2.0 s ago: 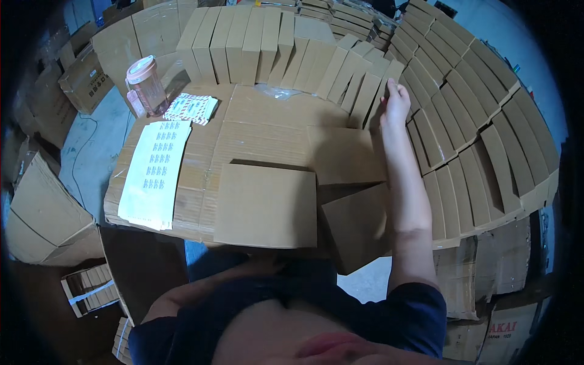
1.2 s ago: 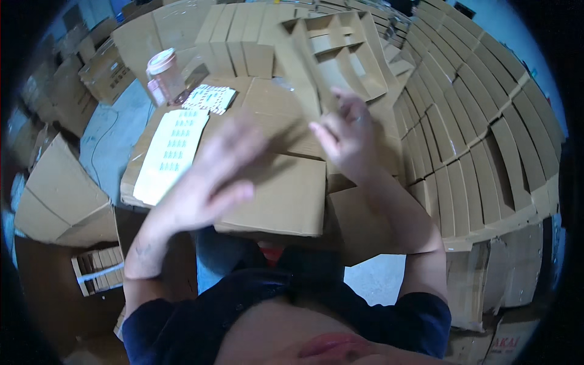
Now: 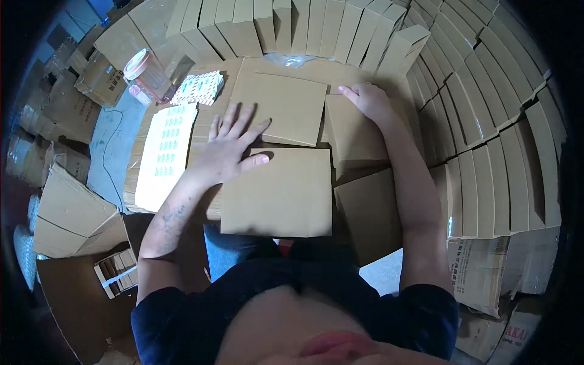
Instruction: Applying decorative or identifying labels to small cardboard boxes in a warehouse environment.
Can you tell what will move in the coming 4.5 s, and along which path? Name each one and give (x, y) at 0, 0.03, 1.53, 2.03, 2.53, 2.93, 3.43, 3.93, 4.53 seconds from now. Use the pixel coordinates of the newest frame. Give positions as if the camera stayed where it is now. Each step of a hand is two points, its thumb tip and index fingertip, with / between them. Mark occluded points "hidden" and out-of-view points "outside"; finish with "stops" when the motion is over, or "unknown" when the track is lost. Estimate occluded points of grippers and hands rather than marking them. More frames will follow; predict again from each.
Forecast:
flat brown cardboard box: (281, 109) (281, 108) (298, 108) (293, 108) (268, 99) stops
flat brown cardboard box: (276, 192) (276, 192) (280, 187) (283, 183) (289, 185) stops
flat brown cardboard box: (360, 130) (361, 129) (365, 116) (362, 113) (357, 117) (343, 111) stops
flat brown cardboard box: (371, 216) (371, 216) (371, 187) (365, 180) (318, 173) stops
small stack of striped-border labels: (198, 89) (198, 89) (198, 89) (198, 89) (198, 89) (206, 86) (205, 81) (209, 77) (205, 75)
left hand: (267, 160)/(268, 121) (268, 159)/(265, 120) (270, 158)/(265, 126) (273, 143)/(266, 112) (267, 130)/(257, 106) (199, 83)/(174, 76) (198, 82)/(175, 65) (201, 83)/(193, 81) (196, 86)/(188, 80)
right hand: (340, 90)/(354, 99) (341, 89)/(354, 98) (360, 72)/(368, 78) (353, 68)/(365, 74) (342, 63)/(344, 71) (322, 70)/(331, 76) (323, 71)/(332, 78) (324, 73)/(331, 79) (312, 68)/(321, 70)

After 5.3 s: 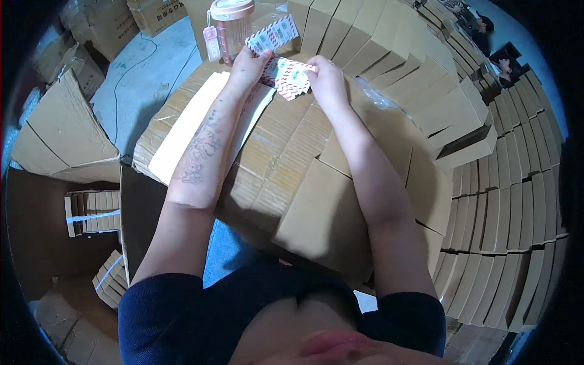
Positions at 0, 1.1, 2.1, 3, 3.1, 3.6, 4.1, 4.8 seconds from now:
small stack of striped-border labels: (273, 36) (295, 57) (292, 56) (282, 57) (281, 55) (276, 56) (291, 77) (288, 77)
white-backed adhesive label: hidden hidden hidden hidden hidden (290, 70) (290, 28) (291, 27)
left hand: (269, 51)/(266, 44) (284, 61)/(283, 60) (282, 42)/(283, 47) (282, 51)/(285, 47) (282, 50)/(285, 46) (269, 43)/(271, 41) (296, 59)/(290, 44) (296, 55)/(292, 50)
right hand: (306, 71)/(312, 65) (324, 50)/(320, 50) (311, 53)/(308, 50) (290, 72)/(291, 66) (290, 71)/(292, 68) (294, 65)/(295, 62) (301, 59)/(305, 35) (301, 58)/(304, 36)

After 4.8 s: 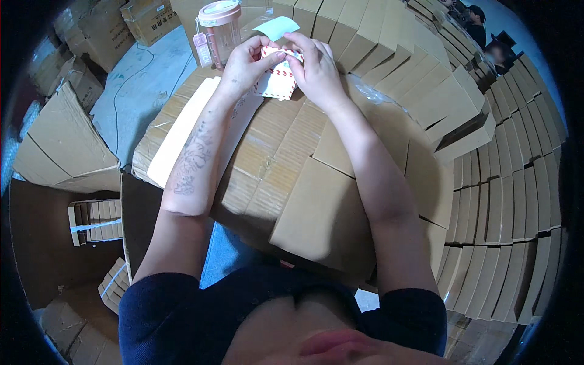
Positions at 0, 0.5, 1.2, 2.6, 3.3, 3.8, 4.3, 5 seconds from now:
small stack of striped-border labels: (277, 78) (279, 78) (278, 79) (286, 84) (276, 81) (279, 88) (263, 85) (272, 89)
white-backed adhesive label: (276, 27) (275, 22) (277, 19) (288, 43) (276, 25) (284, 31) (268, 32) (272, 41)
left hand: (284, 55)/(280, 50) (277, 47)/(272, 48) (277, 47)/(273, 49) (284, 57)/(276, 59) (279, 53)/(277, 52) (283, 57)/(280, 57) (265, 51)/(264, 51) (273, 56)/(271, 52)
right hand: (289, 58)/(289, 35) (287, 57)/(284, 33) (285, 56)/(282, 30) (297, 50)/(299, 41) (285, 59)/(278, 31) (289, 63)/(286, 33) (272, 72)/(270, 37) (284, 68)/(270, 46)

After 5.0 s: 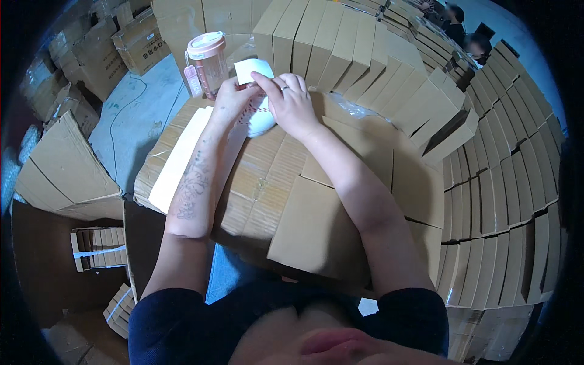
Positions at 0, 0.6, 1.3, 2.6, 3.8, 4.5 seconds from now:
small stack of striped-border labels: (258, 115) (255, 100) (343, 162) (314, 144) stops
white-backed adhesive label: (254, 70) (255, 87) (378, 128) (319, 168) (369, 110) (362, 115)
left hand: (256, 84)/(255, 80) (251, 82)/(250, 79) (337, 126)/(338, 126) (77, 100)/(74, 107) (264, 281)/(275, 275) (269, 286)/(284, 284)
right hand: (267, 95)/(252, 76) (270, 104)/(254, 90) (359, 179)/(416, 139) (322, 185)/(323, 181) (334, 159)/(375, 125) (328, 161)/(364, 126)

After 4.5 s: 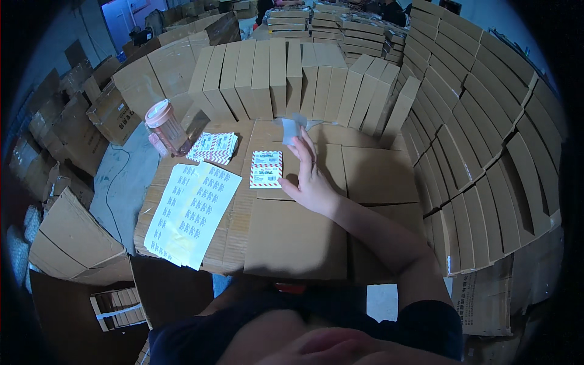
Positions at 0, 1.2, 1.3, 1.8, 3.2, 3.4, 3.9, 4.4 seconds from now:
small stack of striped-border labels: (266, 170) (263, 176) (266, 176) (270, 178) (270, 157) (277, 167) (279, 171) (275, 162)
white-backed adhesive label: (293, 130) (266, 147) (270, 160) (283, 153) (262, 200) (261, 191) (254, 205) (255, 209)
left hand: (265, 303)/(280, 299) (268, 181)/(263, 156) (263, 174)/(259, 152) (267, 162)/(263, 155) (263, 161)/(271, 147) (269, 175)/(277, 154) (272, 178)/(281, 157) (263, 163)/(272, 149)
right hand: (281, 179)/(295, 138) (276, 189)/(276, 155) (279, 186)/(278, 163) (290, 176)/(288, 157) (279, 201)/(261, 209) (276, 204)/(262, 203) (273, 210)/(258, 217) (279, 201)/(257, 221)

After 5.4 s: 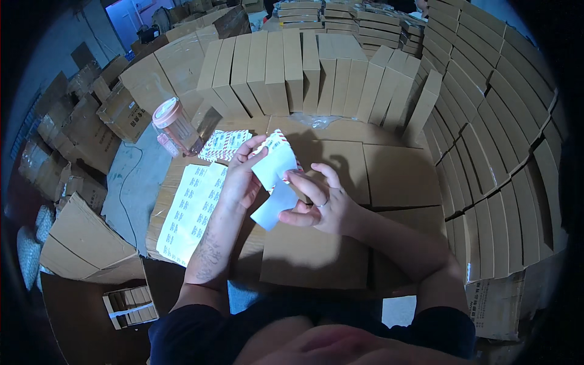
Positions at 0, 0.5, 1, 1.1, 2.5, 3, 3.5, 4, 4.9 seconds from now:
small stack of striped-border labels: (276, 151) (293, 162) (294, 165) (283, 160) (280, 167) (294, 201) (294, 202) stops
white-backed adhesive label: (274, 206) (276, 203) (269, 208) (267, 215) (298, 187) (283, 164) (285, 161) (283, 165) (286, 154)
white-backed adhesive label: (275, 167) (274, 169) (277, 177) (272, 179) (319, 161) (296, 125) (303, 126) (299, 131) (307, 122)
left hand: (264, 150)/(267, 138) (278, 160)/(283, 148) (278, 163)/(283, 148) (272, 158)/(275, 145) (275, 157)/(277, 146) (295, 174)/(297, 158) (292, 180)/(291, 170) (290, 178)/(289, 165) (297, 181)/(296, 171)
right hand: (301, 200)/(275, 215) (301, 203)/(275, 214) (302, 204)/(273, 220) (300, 205)/(272, 224) (309, 192)/(300, 197) (305, 182)/(287, 175) (298, 188)/(283, 176) (294, 197)/(279, 182) (303, 181)/(289, 167)

